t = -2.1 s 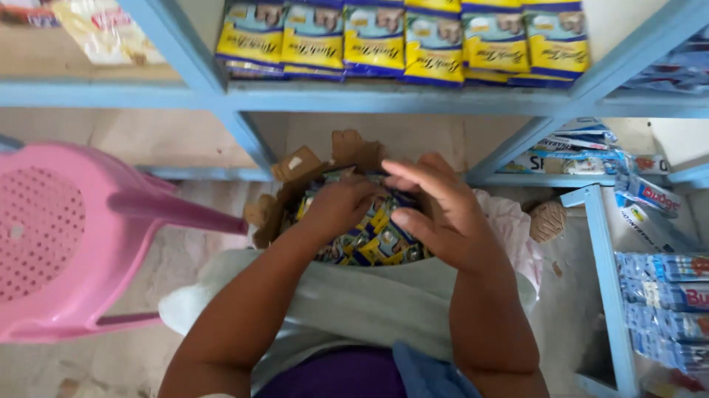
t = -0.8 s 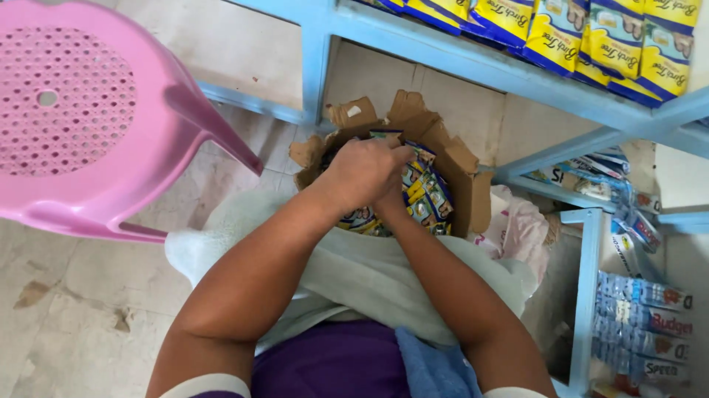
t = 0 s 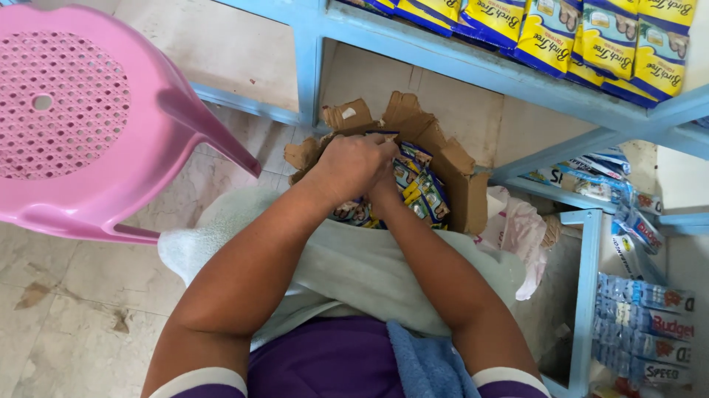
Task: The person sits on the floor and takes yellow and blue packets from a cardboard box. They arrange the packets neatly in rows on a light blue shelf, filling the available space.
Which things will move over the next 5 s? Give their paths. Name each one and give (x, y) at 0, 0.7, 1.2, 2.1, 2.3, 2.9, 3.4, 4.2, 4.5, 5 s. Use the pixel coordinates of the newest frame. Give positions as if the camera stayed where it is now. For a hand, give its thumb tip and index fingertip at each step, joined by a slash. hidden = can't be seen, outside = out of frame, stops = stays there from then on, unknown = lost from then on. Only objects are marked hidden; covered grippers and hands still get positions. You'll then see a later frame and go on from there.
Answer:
yellow and blue Birch Tree twin packet: hidden (429, 153) (436, 158) (412, 157) (461, 135) (474, 140) (484, 138) (442, 145) (429, 147) (472, 110)
left hand: (386, 162)/(385, 156) (416, 133)/(416, 92) (430, 148)/(426, 137) (409, 111)/(416, 117) (425, 141)/(428, 119) (425, 160)/(422, 150) (428, 156)/(431, 144) (423, 156)/(420, 139) (415, 138)/(415, 125) (410, 147)/(416, 123)
right hand: (356, 162)/(359, 152) (440, 166)/(449, 135) (445, 153)/(446, 146) (411, 160)/(402, 151) (479, 138)/(470, 127) (509, 138)/(495, 119) (520, 134)/(507, 118) (471, 135)/(461, 143) (433, 156)/(427, 143) (480, 116)/(482, 94)

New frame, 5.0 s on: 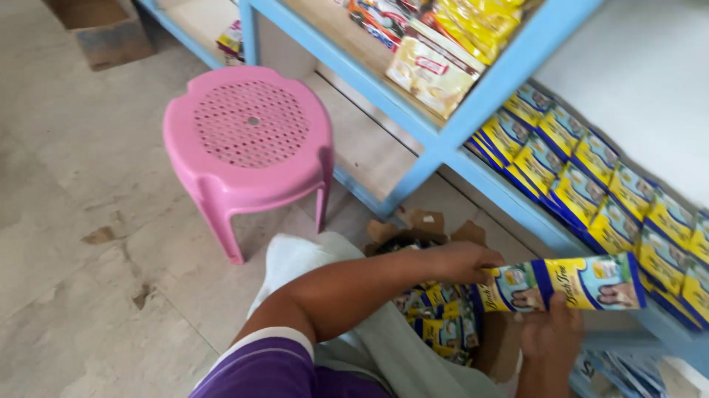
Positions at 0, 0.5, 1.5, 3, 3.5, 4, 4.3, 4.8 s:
yellow and blue Birch Tree twin packet: (548, 284) (561, 219) (542, 132) (520, 149) (519, 173) stops
left hand: (489, 284)/(501, 270) (498, 223)/(507, 207) (493, 187)/(497, 151) (481, 196)/(503, 185) (474, 261)/(489, 255) (476, 283)/(479, 282) (469, 296)/(477, 293) (459, 300)/(469, 298)
right hand: (555, 291)/(561, 276) (582, 233)/(578, 229) (559, 132)/(559, 133) (523, 134)/(529, 121) (465, 283)/(471, 275) (445, 354)/(437, 331) (449, 347)/(441, 332) (448, 347)/(442, 339)

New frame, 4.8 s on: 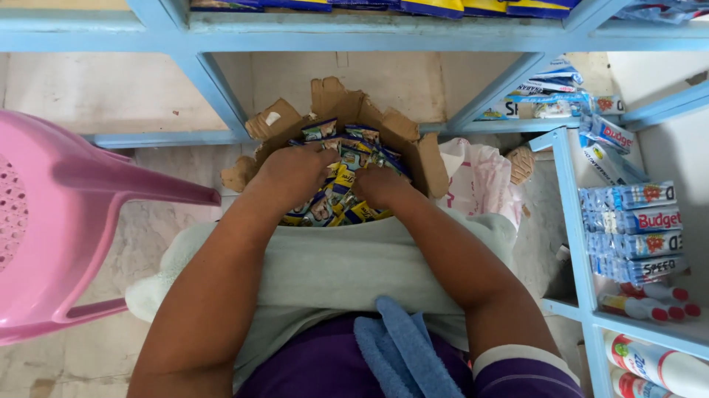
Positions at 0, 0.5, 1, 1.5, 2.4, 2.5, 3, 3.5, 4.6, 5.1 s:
yellow and blue Birch Tree twin packet: hidden (345, 177) (358, 145) (337, 148) (356, 159) (355, 159) (349, 161) (362, 137) (376, 123) (335, 136)
left hand: (325, 173)/(333, 160) (335, 185)/(336, 167) (337, 144)/(336, 137) (345, 146)/(348, 125) (349, 145)/(356, 141) (351, 145)/(352, 142) (339, 128)/(337, 139) (342, 134)/(343, 127) (329, 169)/(329, 154) (320, 124)/(324, 110)
right hand: (372, 199)/(363, 198) (358, 175)/(352, 168) (398, 127)/(385, 114) (344, 155)/(348, 132) (378, 135)/(369, 150) (378, 137)/(371, 152) (389, 128)/(373, 144) (370, 129)/(365, 113) (407, 108)/(401, 93) (340, 152)/(340, 142)

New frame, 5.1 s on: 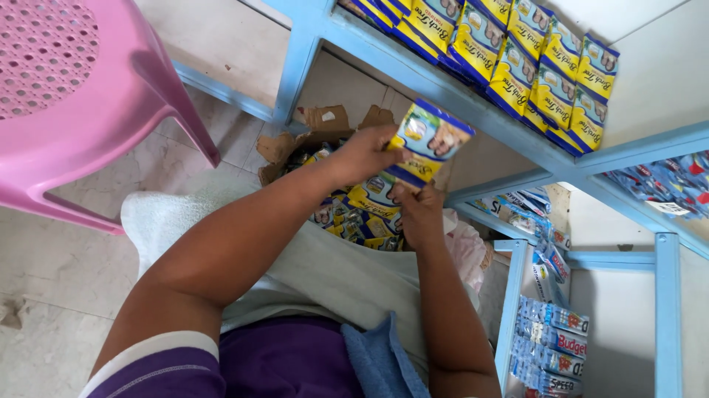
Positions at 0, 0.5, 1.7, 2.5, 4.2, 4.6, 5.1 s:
yellow and blue Birch Tree twin packet: (408, 171) (398, 149) (477, 70) outside hidden (489, 10) (489, 10)
left hand: (408, 157)/(414, 148) (399, 129)/(400, 122) (407, 114)/(413, 96) (411, 39)/outside (372, 66)/(389, 50) (378, 131)/(390, 123) (391, 155)/(402, 150)
right hand: (401, 185)/(403, 177) (373, 203)/(372, 195) (503, 82)/(499, 83) outside unknown

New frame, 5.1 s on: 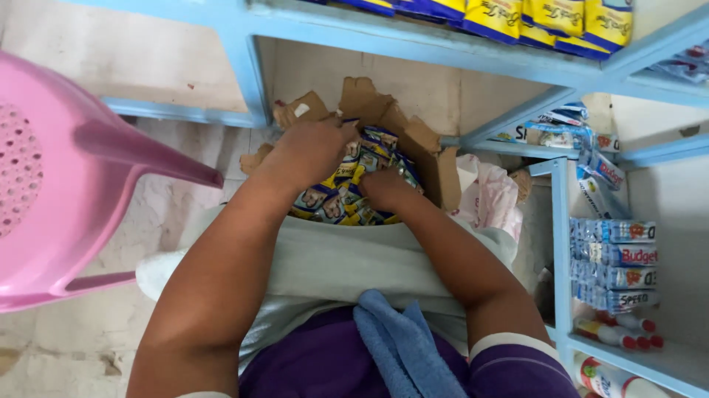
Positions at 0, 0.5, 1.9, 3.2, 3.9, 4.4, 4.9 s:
yellow and blue Birch Tree twin packet: hidden (378, 140) (380, 158) (392, 142) (420, 121) (372, 121) (368, 152)
left hand: (341, 144)/(351, 133) (342, 139)/(349, 120) (372, 158)/(375, 141) (362, 128)/(367, 107) (367, 142)/(368, 128) (346, 115)/(341, 81) (359, 134)/(364, 112)
right hand: (370, 201)/(366, 192) (402, 154)/(400, 151) (378, 159)/(381, 150) (399, 142)/(395, 133) (478, 103)/(458, 93) (407, 126)/(411, 114) (383, 136)/(388, 139)

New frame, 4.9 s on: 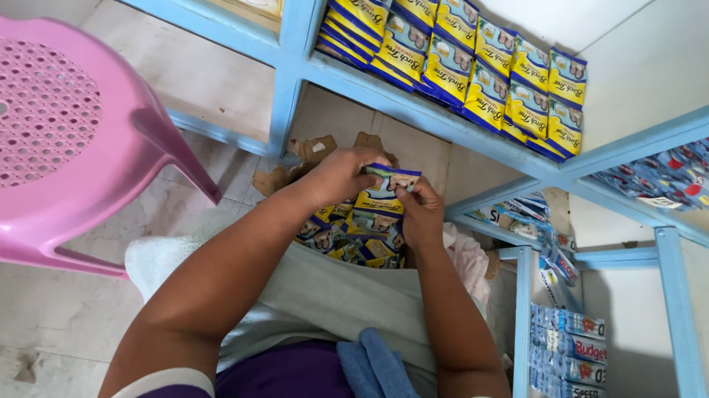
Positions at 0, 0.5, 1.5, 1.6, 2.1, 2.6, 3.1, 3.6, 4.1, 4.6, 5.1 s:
yellow and blue Birch Tree twin packet: (380, 201) (392, 193) (432, 25) (432, 13) outside (416, 3) (379, 60) (403, 52) stops
left hand: (379, 183)/(387, 167) (383, 177)/(390, 148) (388, 90)/(388, 60) (391, 87)/(392, 57) (391, 82)/(396, 53) (397, 89)/(402, 47) (357, 145)/(370, 122) (334, 185)/(343, 173) (341, 184)/(348, 176) (367, 180)/(381, 150) (391, 191)/(394, 180)
right hand: (395, 191)/(399, 194) (403, 187)/(402, 176) (464, 20)/(465, 21) (464, 8)/(461, 10) outside outside (384, 30)/(396, 21) (340, 184)/(348, 173) (335, 205)/(342, 189) (393, 189)/(407, 175) (402, 199)/(406, 187)

